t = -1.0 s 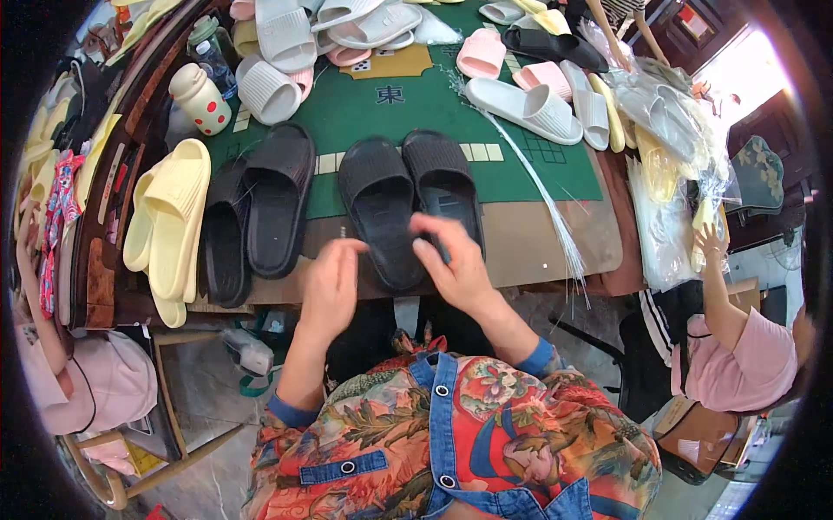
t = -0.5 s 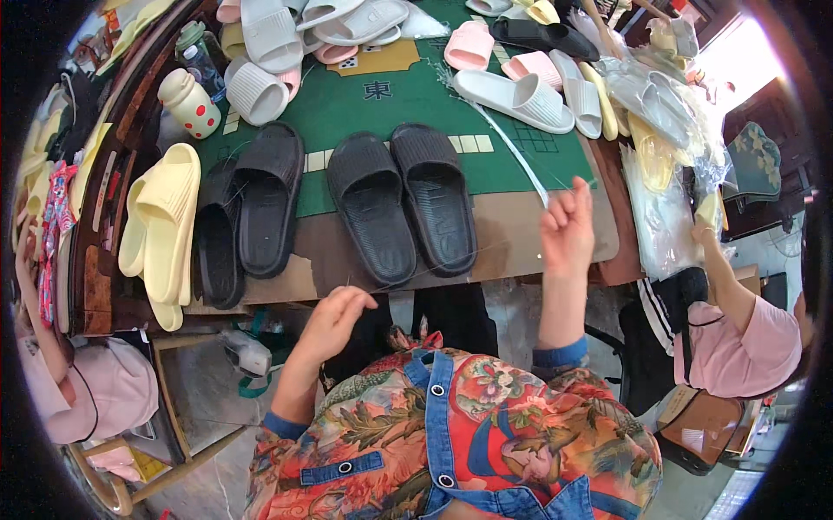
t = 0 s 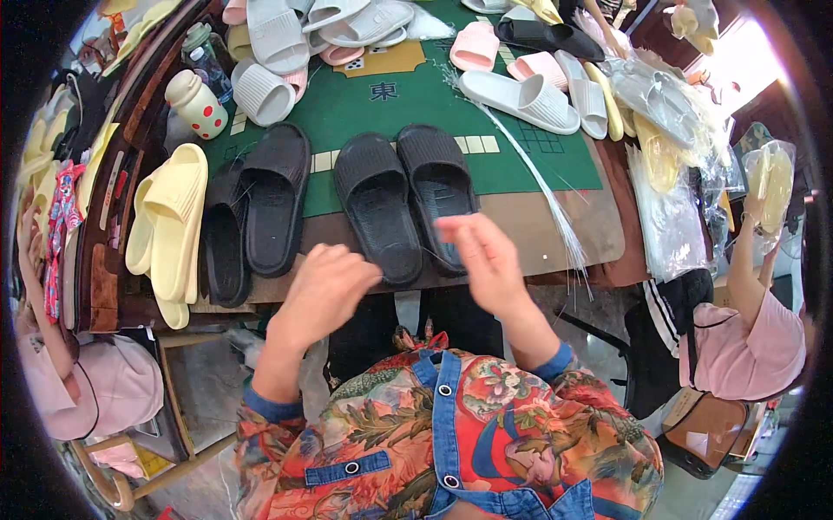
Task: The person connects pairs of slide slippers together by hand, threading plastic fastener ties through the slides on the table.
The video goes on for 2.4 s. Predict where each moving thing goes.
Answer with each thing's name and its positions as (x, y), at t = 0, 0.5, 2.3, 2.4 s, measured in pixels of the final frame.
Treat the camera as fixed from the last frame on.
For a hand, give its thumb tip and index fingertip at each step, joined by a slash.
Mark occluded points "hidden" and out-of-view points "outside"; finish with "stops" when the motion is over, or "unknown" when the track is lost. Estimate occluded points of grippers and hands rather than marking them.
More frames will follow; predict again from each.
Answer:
black slide slipper: (439, 195) (439, 195) (451, 185) (452, 185)
thin clear plastic fastener tie: (416, 247) (408, 225) (425, 132) (424, 131)
left hand: (368, 275)/(369, 269) (357, 175)/(355, 164) (414, 118)/(413, 123) (407, 111)/(408, 116)
right hand: (459, 233)/(444, 226) (421, 246)/(414, 256) (425, 159)/(427, 153) (426, 160)/(429, 154)

